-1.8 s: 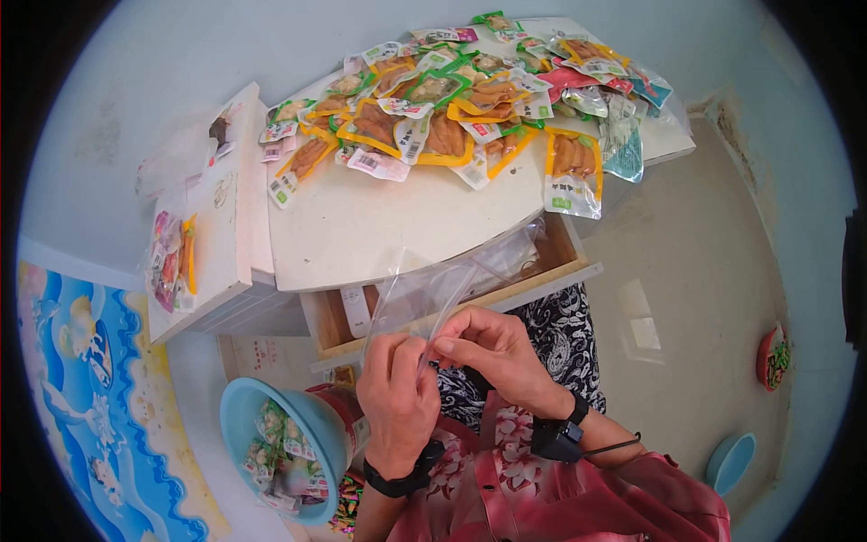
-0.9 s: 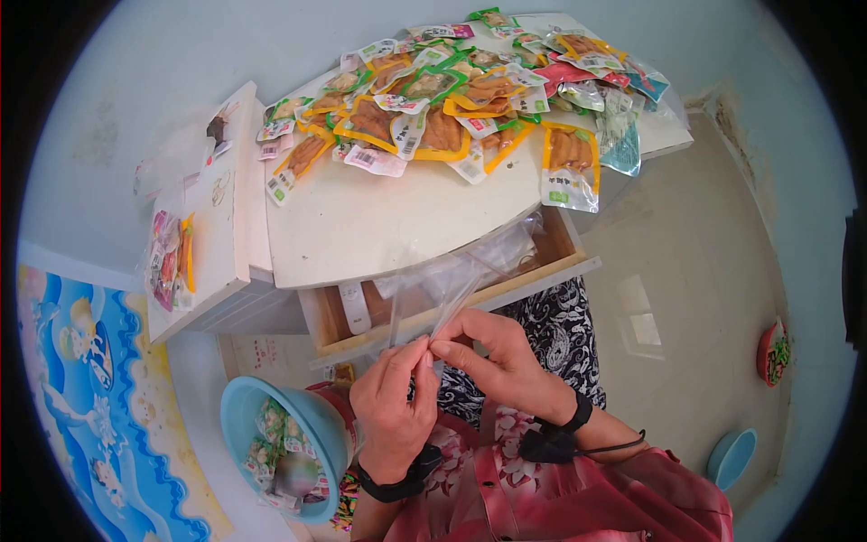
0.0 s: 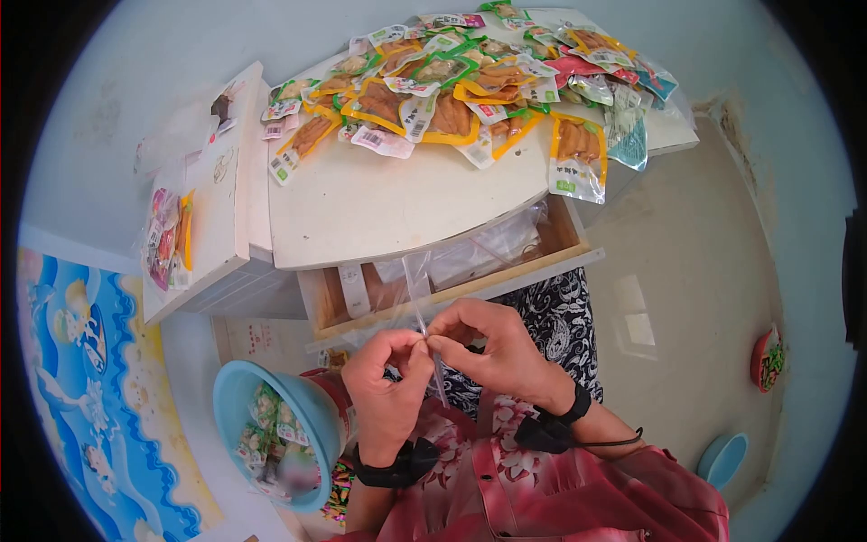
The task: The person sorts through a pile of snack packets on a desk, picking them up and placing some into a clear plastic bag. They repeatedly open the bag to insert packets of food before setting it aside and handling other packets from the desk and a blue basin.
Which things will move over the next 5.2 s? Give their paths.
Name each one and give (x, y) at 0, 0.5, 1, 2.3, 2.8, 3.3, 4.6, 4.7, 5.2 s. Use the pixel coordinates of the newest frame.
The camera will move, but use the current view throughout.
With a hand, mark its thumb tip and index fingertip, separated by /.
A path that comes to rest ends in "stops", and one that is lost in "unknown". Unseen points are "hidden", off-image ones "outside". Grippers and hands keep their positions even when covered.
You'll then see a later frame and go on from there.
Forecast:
clear plastic zip bag: (413, 309) (410, 316) (407, 319) (410, 327) (427, 340) (384, 329) (340, 285) (331, 273) (301, 285)
left hand: (422, 347)/(417, 343) (428, 350)/(425, 349) (430, 345)/(429, 347) (427, 347)/(424, 348) (348, 375)/(350, 345) (381, 354)/(323, 305) (303, 318)/(298, 309) (293, 305)/(303, 301) (294, 310)/(270, 280)
right hand: (434, 343)/(435, 336) (442, 350)/(446, 340) (441, 338)/(447, 341) (443, 328)/(443, 322) (480, 280)/(486, 274) (458, 299)/(470, 294) (379, 265)/(384, 245) (373, 279)/(374, 248) (395, 132)/(402, 103)

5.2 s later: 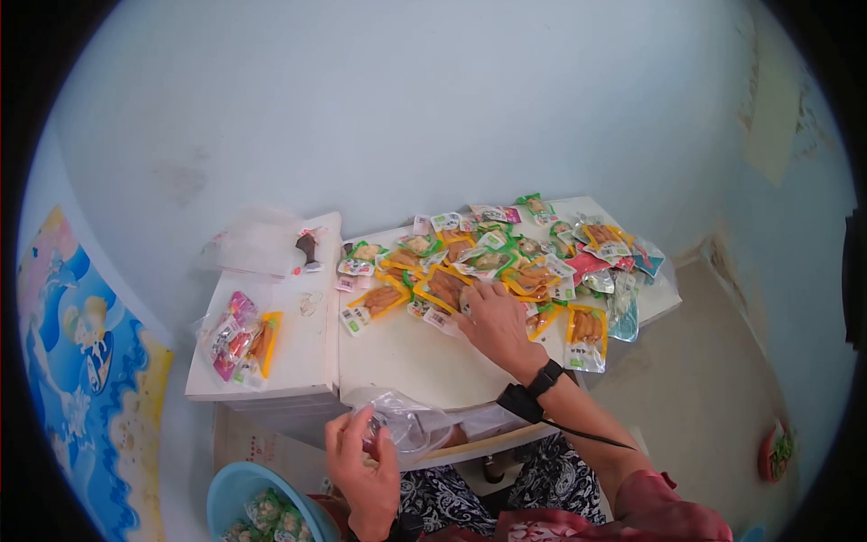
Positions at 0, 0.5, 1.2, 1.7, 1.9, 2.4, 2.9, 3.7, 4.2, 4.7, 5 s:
clear plastic zip bag: (396, 419) (399, 421) (451, 397) (457, 372) (445, 376) (478, 381) (489, 379) (466, 374) (440, 377) (427, 380) (428, 371)
yellow-edged snack packet: (446, 289) (447, 293) (484, 394) (483, 398) (448, 404) (473, 403) (481, 395) (449, 380) (415, 379) (404, 383) (400, 369)
left hand: (384, 435)/(372, 410) (387, 443)/(365, 404) (430, 428)/(416, 375) (466, 427)/(489, 388) (473, 434)/(496, 394) (442, 419)/(449, 397) (493, 448)/(505, 443) (464, 435)/(457, 430) (465, 437)/(457, 430) (465, 393)/(458, 381) (464, 395)/(463, 389)
right hand: (459, 318)/(467, 295) (457, 317)/(463, 281) (532, 391)/(533, 379) (518, 381)/(511, 384) (494, 409)/(485, 405) (501, 399)/(486, 393) (509, 401)/(496, 395) (462, 391)/(464, 360) (441, 387)/(432, 369) (434, 394)/(424, 356) (430, 386)/(425, 359)

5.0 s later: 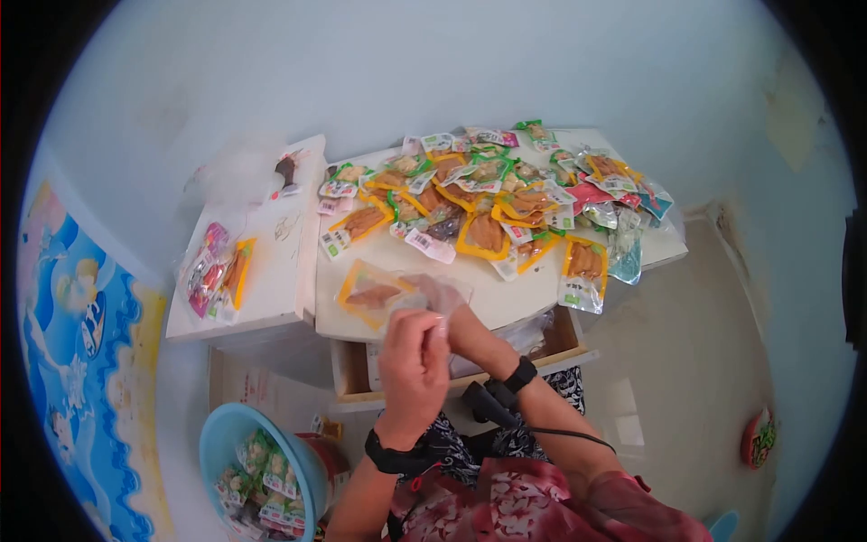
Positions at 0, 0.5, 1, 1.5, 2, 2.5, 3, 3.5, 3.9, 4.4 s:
clear plastic zip bag: (396, 295) (384, 297) (385, 299) (389, 301) (401, 301) (417, 306) (417, 306) (417, 306) (405, 310) (420, 314)
yellow-edged snack packet: (484, 233) (484, 233) (478, 235) (486, 232) (513, 249) (514, 289) (408, 269) (486, 308) (483, 398) (438, 330)
left hand: (441, 326)/(439, 319) (415, 302)/(416, 304) (418, 302)/(418, 304) (418, 302)/(419, 305) (418, 301)/(419, 303) (483, 350)/(463, 292) (425, 308)/(422, 291) (400, 361)/(361, 312) (403, 366)/(397, 346) (434, 370)/(444, 357)
right hand: (407, 315)/(403, 284) (491, 272)/(488, 236) (487, 264)/(482, 229) (497, 251)/(490, 233) (558, 243)/(550, 247) (560, 271)/(550, 271) (517, 280)/(530, 251) (527, 331)/(517, 323) (513, 393)/(504, 397) (469, 343)/(456, 341)

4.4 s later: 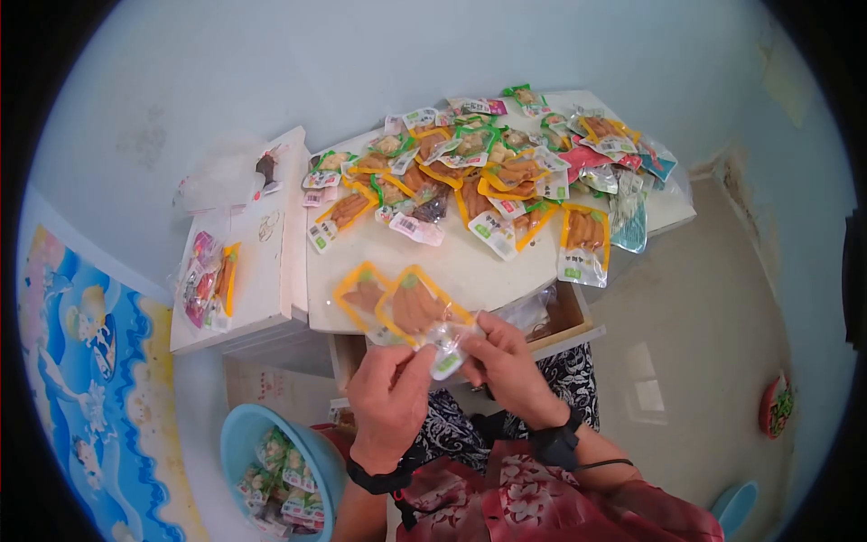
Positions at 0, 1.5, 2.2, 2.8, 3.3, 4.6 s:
clear plastic zip bag: (396, 309) (386, 285) (395, 283) (398, 284) (381, 291) (396, 283)
yellow-edged snack packet: (363, 298) (336, 299) (337, 286) (336, 284) (340, 293) (351, 284)
yellow-edged snack packet: (427, 318) (378, 279) (389, 268) (392, 267) (379, 276) (395, 269)
yellow-edged snack packet: (522, 171) (522, 171) (522, 171) (508, 167) (453, 321) (481, 320)
left hand: (423, 363)/(430, 350) (409, 335)/(404, 322) (410, 341)/(390, 308) (409, 352)/(388, 304) (411, 366)/(431, 317) (431, 341)/(432, 323)
right hand: (459, 331)/(447, 328) (425, 292)/(411, 264) (556, 191)/(543, 158) (527, 172)/(520, 165) (510, 345)/(483, 325) (516, 325)/(502, 317)

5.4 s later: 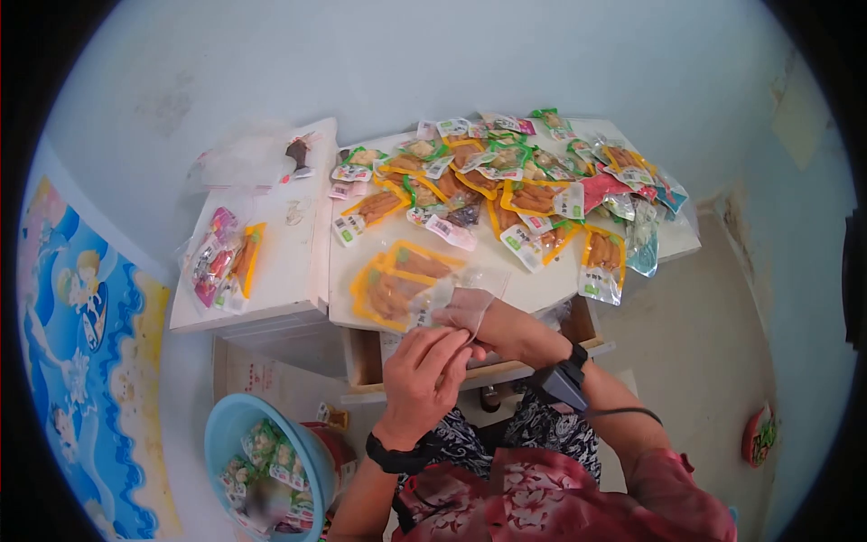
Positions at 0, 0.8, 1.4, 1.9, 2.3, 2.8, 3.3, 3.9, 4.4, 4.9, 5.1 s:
clear plastic zip bag: (424, 289) (423, 289) (427, 281) (437, 281) (434, 282) (430, 284) (442, 277) (435, 277) (426, 276) (435, 277) (441, 276)
yellow-edged snack packet: (424, 266) (420, 262) (416, 253) (418, 250) (419, 253) (420, 254) (434, 252) (419, 248) (421, 254) (428, 250) (434, 250)
yellow-edged snack packet: (404, 301) (410, 300) (412, 298) (425, 298) (428, 305) (420, 306) (411, 296) (397, 292) (386, 293) (394, 288) (401, 288)
yellow-edged snack packet: (540, 198) (540, 198) (540, 198) (540, 198) (539, 198) (557, 220) (548, 310) (469, 280) (432, 287) stops
left hand: (461, 351)/(465, 331) (391, 309)/(367, 265) (402, 308)/(378, 262) (420, 316)/(413, 278) (420, 317)/(413, 279) (419, 316)/(402, 273) (494, 314)/(475, 290) (477, 316)/(481, 307) (481, 334)/(490, 321) (470, 326)/(470, 319) (470, 327)/(473, 319)
right hand: (439, 311)/(433, 321) (463, 305)/(456, 265) (461, 279)/(462, 273) (557, 215)/(566, 207) (565, 198)/(589, 181) (586, 226)/(594, 223) (584, 309)/(581, 304) (506, 282)/(503, 275) (462, 273)/(461, 252) (484, 290)/(480, 261) (524, 291)/(528, 274)

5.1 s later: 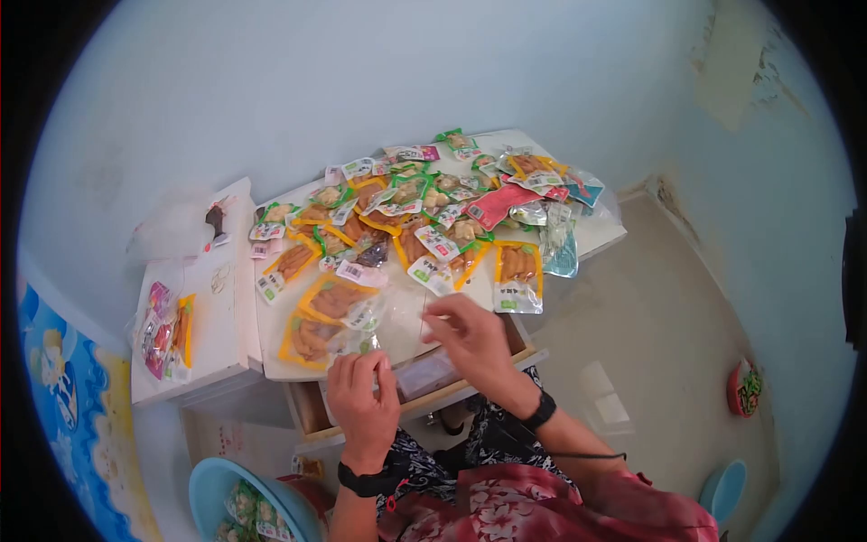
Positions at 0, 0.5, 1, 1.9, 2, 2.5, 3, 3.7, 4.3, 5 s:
clear plastic zip bag: (347, 322) (353, 326) (347, 323) (330, 327) (328, 327) (331, 333) (321, 336) (331, 331) stops
yellow-edged snack packet: (336, 299) (344, 299) (343, 299) (334, 304) (331, 305) (330, 303) (314, 306) (323, 303) stops
yellow-edged snack packet: (339, 337) (342, 339) (334, 340) (323, 342) (321, 342) (310, 345) hidden hidden hidden hidden
yellow-edged snack packet: (518, 275) (517, 274) (528, 301) (419, 359) (418, 364) (374, 351) (318, 349) (305, 347) stops
yellow-edged snack packet: (462, 263) (462, 263) (462, 263) (462, 263) (462, 263) (462, 263) (462, 263) (462, 263) (469, 255) (463, 283)
left hand: (384, 365)/(383, 358) (390, 368)/(381, 359) (387, 368)/(381, 362) (359, 370)/(355, 363) (356, 368)/(353, 360) (375, 382)/(371, 365) (373, 388)/(371, 372) (382, 382)/(381, 372) (373, 375)/(371, 368) (374, 375)/(370, 368)
right hand: (431, 322)/(433, 305) (518, 299)/(529, 296) (536, 328)/(546, 325) (451, 368)/(462, 352) (448, 370)/(458, 356) (408, 355)/(412, 339) (348, 355)/(338, 336) (355, 355)/(359, 340) (436, 296)/(447, 274) (487, 322)/(486, 314)

